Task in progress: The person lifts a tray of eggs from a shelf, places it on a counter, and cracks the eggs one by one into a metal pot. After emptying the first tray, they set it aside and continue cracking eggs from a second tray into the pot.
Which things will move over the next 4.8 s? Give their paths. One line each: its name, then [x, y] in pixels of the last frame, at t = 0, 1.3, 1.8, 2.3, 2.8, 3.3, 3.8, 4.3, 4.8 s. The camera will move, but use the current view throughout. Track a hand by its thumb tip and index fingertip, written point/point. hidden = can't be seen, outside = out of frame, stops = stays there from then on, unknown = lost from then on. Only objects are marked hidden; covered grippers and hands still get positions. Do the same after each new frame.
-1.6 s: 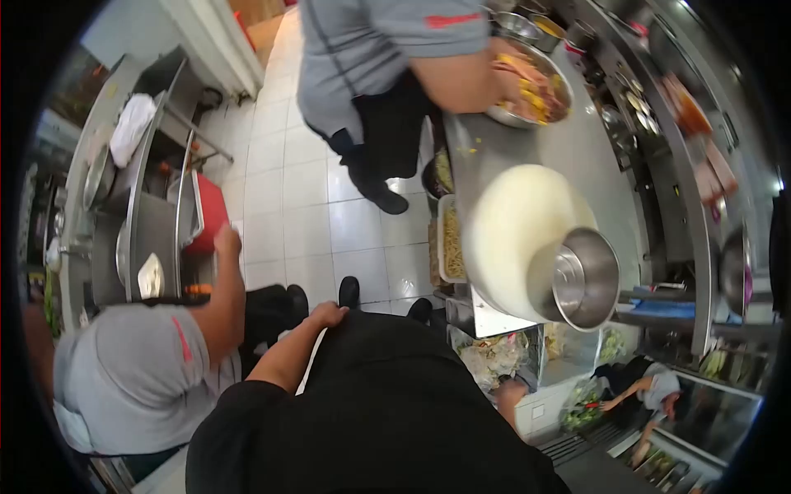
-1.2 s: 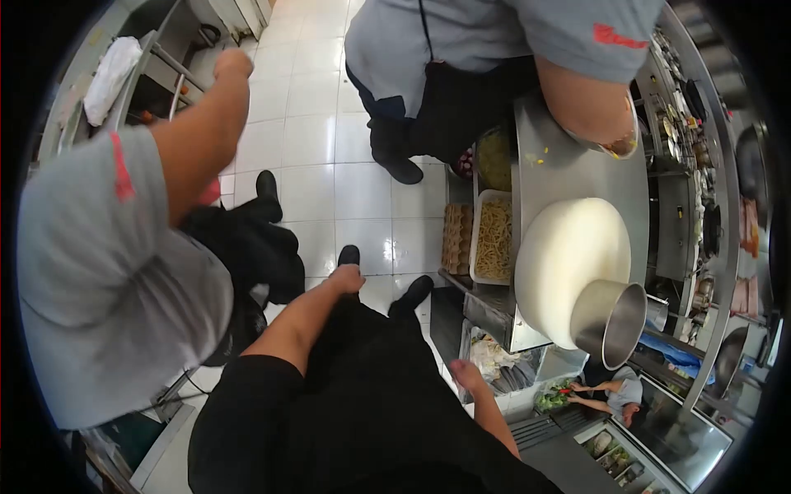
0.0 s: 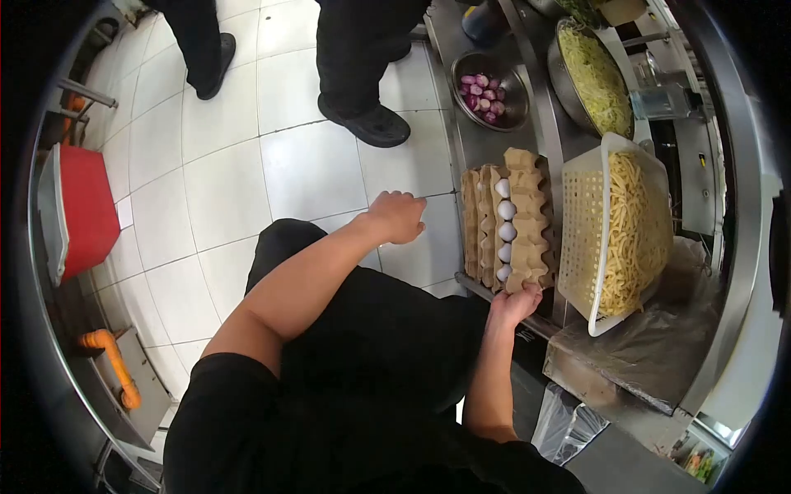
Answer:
brown cardboard egg tray: [524, 222] [518, 235] [512, 233] [512, 233] [495, 230] [463, 269] [442, 423] hidden hidden
white egg: hidden hidden hidden hidden hidden [520, 250] [520, 332] hidden hidden
white egg: hidden hidden hidden hidden hidden [501, 235] [484, 324] hidden hidden
white egg: hidden hidden hidden hidden [542, 228] [485, 259] [461, 377] hidden hidden
white egg: hidden hidden hidden hidden [546, 177] [484, 219] [447, 323] hidden hidden
white egg: hidden hidden hidden hidden [536, 207] [467, 243] [429, 381] hidden hidden
white egg: hidden hidden hidden hidden [506, 194] [421, 252] [346, 416] hidden hidden
white egg: hidden hidden hidden hidden [499, 171] [401, 234] [296, 425] hidden hidden
white egg: hidden hidden hidden hidden [525, 185] [442, 225] [371, 371] hidden hidden
white egg: hidden hidden hidden hidden [540, 155] [467, 201] [408, 318] hidden hidden
white egg: hidden hidden hidden hidden hidden [442, 180] [346, 309] hidden hidden
white egg: hidden hidden hidden hidden [518, 162] [423, 206] [318, 372] hidden hidden
left hand: [419, 229]/[417, 208] [546, 173]/[538, 172] [535, 165]/[526, 158] [528, 168]/[526, 166] [494, 161]/[478, 177] [394, 229]/[399, 246] [267, 432]/[312, 401] unknown
right hand: [528, 280]/[535, 274] [536, 267]/[531, 261] [535, 265]/[525, 258] [535, 266]/[531, 259] [506, 277]/[513, 267] [472, 326]/[483, 302] [480, 457]/[495, 397] unknown

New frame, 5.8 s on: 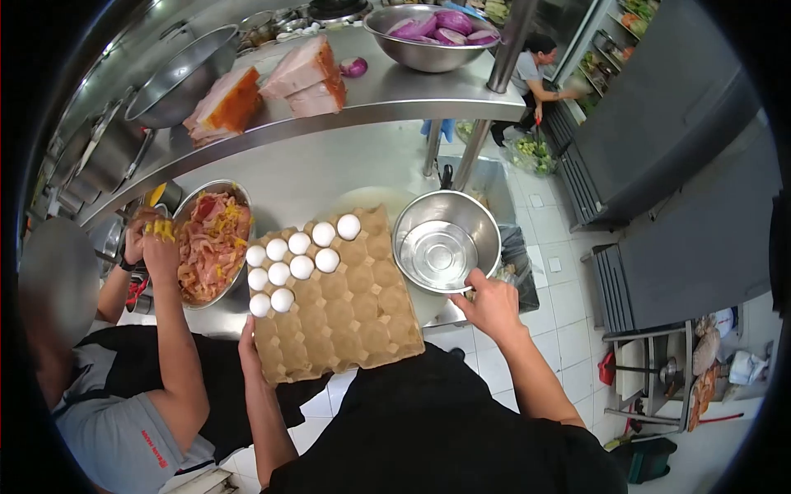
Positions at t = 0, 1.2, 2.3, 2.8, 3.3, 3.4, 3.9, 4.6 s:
brown cardboard egg tray: [331, 296] [329, 275] stops
white egg: [349, 226] [357, 211] [457, 219] [512, 185] hidden hidden hidden hidden
white egg: [324, 233] [323, 219] [375, 202] [419, 219] [514, 166] [524, 157] [468, 207] [514, 216]
white egg: [326, 261] hidden [345, 210] [390, 239] hidden hidden hidden [407, 246]
white egg: [299, 243] hidden hidden [309, 220] [309, 220] [310, 217] [317, 205] [435, 229]
white egg: [302, 267] hidden hidden [306, 242] stops
white egg: [282, 300] hidden [280, 269] stops
white egg: [260, 305] hidden [258, 269] stops
white egg: [279, 273] hidden [283, 243] stops
white egg: [277, 249] hidden [285, 219] stops
white egg: [256, 256] hidden [265, 222] stops
white egg: [258, 279] hidden [262, 244] stops
left hand: [249, 316]/[268, 306] [326, 230]/[318, 213] [379, 218]/[366, 198] [426, 228]/[415, 224] [391, 218]/[363, 197] [336, 212]/[312, 200] [322, 206]/[311, 201] [433, 223]/[429, 219]
right hand: [451, 294]/[471, 287] [362, 222]/[353, 192] [443, 233]/[446, 213] [487, 193]/[506, 166] [505, 166]/[504, 153] [506, 150]/[507, 143] [453, 212]/[456, 205] [509, 214]/[527, 186]

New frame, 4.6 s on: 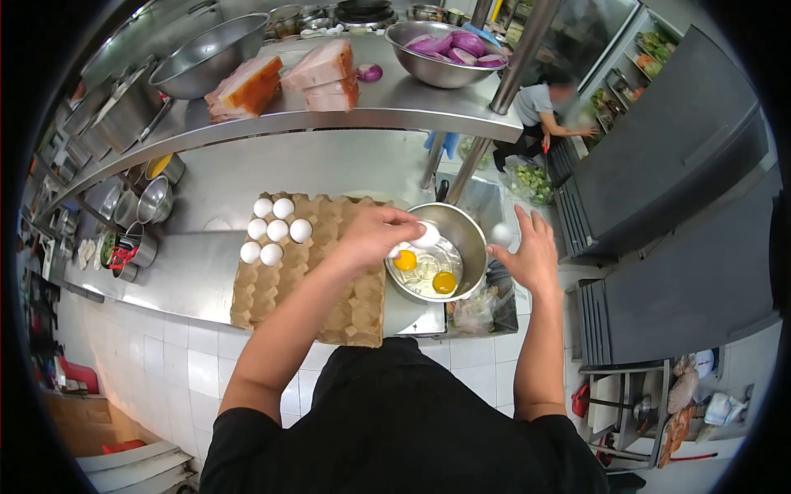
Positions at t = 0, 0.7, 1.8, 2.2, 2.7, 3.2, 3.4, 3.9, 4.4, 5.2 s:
white egg: [395, 248] hidden [370, 245] [333, 247] [291, 249] [390, 273] [340, 249] [319, 251] [300, 252] hidden
white egg: [424, 235] [491, 190] hidden hidden hidden hidden hidden hidden hidden hidden
white egg: [300, 230] [302, 227] [458, 219] [488, 186] [435, 223] hidden hidden hidden hidden hidden
white egg: [271, 254] [271, 254] [271, 254] [271, 252] [319, 248] [424, 276] [476, 203] [477, 205] [442, 224] hidden
white egg: [251, 252] [251, 252] [251, 252] [251, 252] [251, 252] [251, 252] [251, 252] [249, 248] [328, 245] [506, 173]
left hand: [423, 229]/[420, 226] [306, 234]/[287, 232] [405, 245]/[386, 230] [277, 256]/[258, 259] [318, 249]/[304, 248] [418, 271]/[412, 269] [370, 248]/[350, 239] [256, 254]/[247, 245] [328, 247]/[319, 238] [288, 238]/[290, 211]
right hand: [497, 231]/[517, 206] [488, 184]/[486, 173] [455, 220]/[453, 194] [491, 175]/[483, 170] [430, 222]/[442, 207] [437, 280]/[443, 229] [470, 204]/[469, 185] [471, 203]/[470, 189] [430, 227]/[446, 207] [491, 169]/[495, 161]

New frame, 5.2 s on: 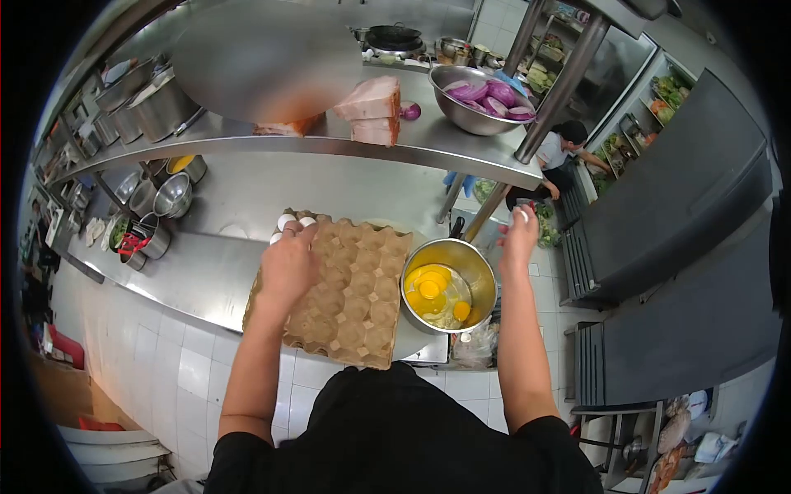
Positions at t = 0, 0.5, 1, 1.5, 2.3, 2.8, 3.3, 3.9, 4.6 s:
white egg: hidden hidden [374, 278] [363, 250] [314, 220] [400, 286] hidden hidden [408, 284]
white egg: [522, 216] [474, 257] [544, 259] hidden hidden hidden hidden hidden hidden
white egg: [298, 242] [298, 238] [406, 276] [517, 227] [448, 261] hidden hidden hidden hidden
white egg: [307, 224] [307, 224] [307, 224] [307, 224] [331, 215] [426, 288] [506, 216] [467, 257] hidden
white egg: [287, 221] [287, 221] [287, 221] [287, 221] [287, 221] [287, 221] [293, 215] [302, 207] [444, 284]
left hand: [312, 256]/[318, 230] [296, 249]/[299, 229] [401, 283]/[402, 268] [387, 254]/[376, 224] [329, 228]/[329, 207] [427, 290]/[422, 265] [307, 228]/[289, 209] [308, 218]/[296, 207] [432, 284]/[428, 269]
right hand: [509, 212]/[512, 204] [461, 257]/[463, 250] [515, 263]/[537, 244] [505, 228]/[517, 210] [444, 263]/[451, 259] [504, 287]/[517, 257] [508, 206]/[512, 197] [453, 263]/[460, 253] [444, 283]/[449, 246]

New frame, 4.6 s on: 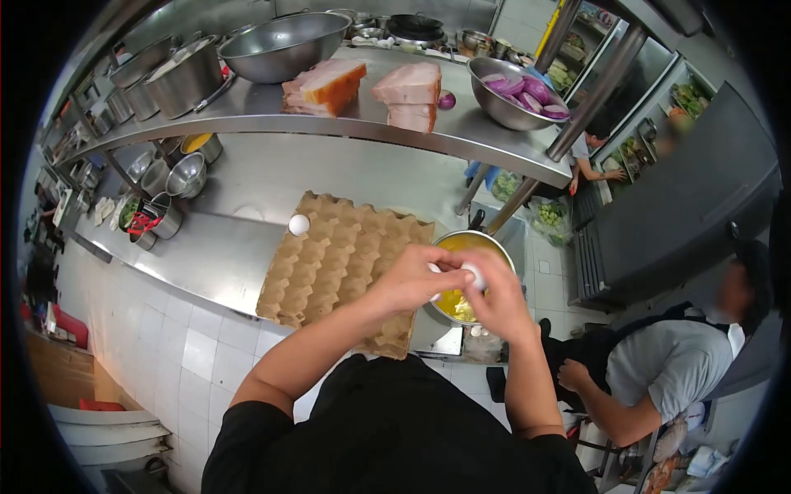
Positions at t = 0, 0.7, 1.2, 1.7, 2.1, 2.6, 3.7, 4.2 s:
brown cardboard egg tray: [346, 269] [346, 269] [346, 269] [346, 269] [347, 267] [221, 237] [234, 259] [234, 259]
white egg: [434, 274] [412, 265] [397, 259] [297, 283] [243, 296] [201, 306] [425, 303] hidden
white egg: [471, 277] [498, 250] [547, 263] hidden hidden hidden hidden hidden
white egg: [298, 225] [301, 215] [435, 262] [550, 220] [520, 238] [480, 261] hidden hidden
left hand: [459, 275]/[454, 260] [306, 219]/[294, 211] [429, 265]/[424, 256] [342, 247]/[319, 215] [265, 266]/[266, 261] [199, 290]/[202, 289] [434, 305]/[416, 262] [380, 347]/[389, 328]
right hand: [471, 276]/[478, 238] [486, 249]/[490, 238] [536, 265]/[563, 245] [533, 213]/[536, 202] [516, 233]/[515, 221] [469, 260]/[476, 255] [512, 286]/[531, 251] [525, 214]/[523, 205]

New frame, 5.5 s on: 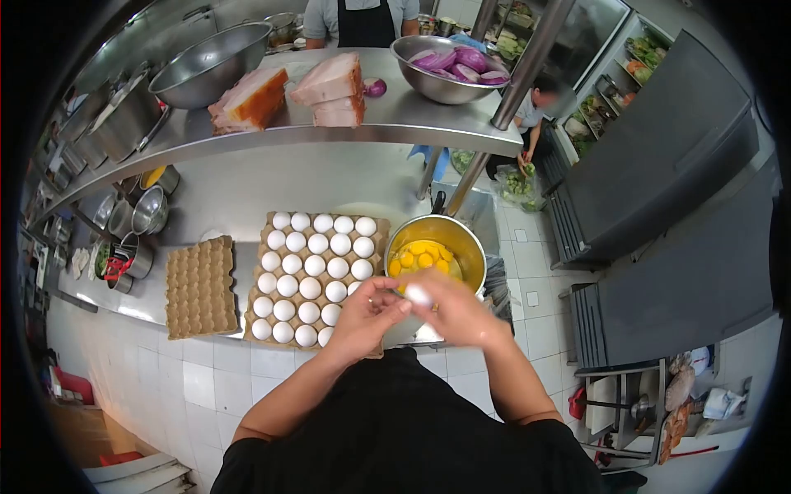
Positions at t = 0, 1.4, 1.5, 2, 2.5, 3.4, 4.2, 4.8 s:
white egg: [418, 295] [429, 241] [429, 240] [526, 246] hidden hidden hidden hidden
white egg: hidden [374, 306] [372, 304] [368, 299] [388, 302] [479, 216] hidden hidden
white egg: hidden hidden hidden hidden hidden [360, 291] [419, 301] [486, 201]
left hand: [403, 311]/[397, 286] [374, 321]/[368, 298] [371, 318]/[365, 296] [367, 314]/[358, 291] [390, 317]/[383, 292] [357, 301]/[359, 283] [414, 308]/[409, 284] [357, 283]/[366, 264]
right hand: [418, 298]/[416, 266] [416, 244]/[432, 238] [416, 244]/[432, 235] [504, 253]/[524, 240] [500, 297]/[509, 274] [478, 212]/[475, 199] [469, 292]/[481, 251] [489, 193]/[484, 186]

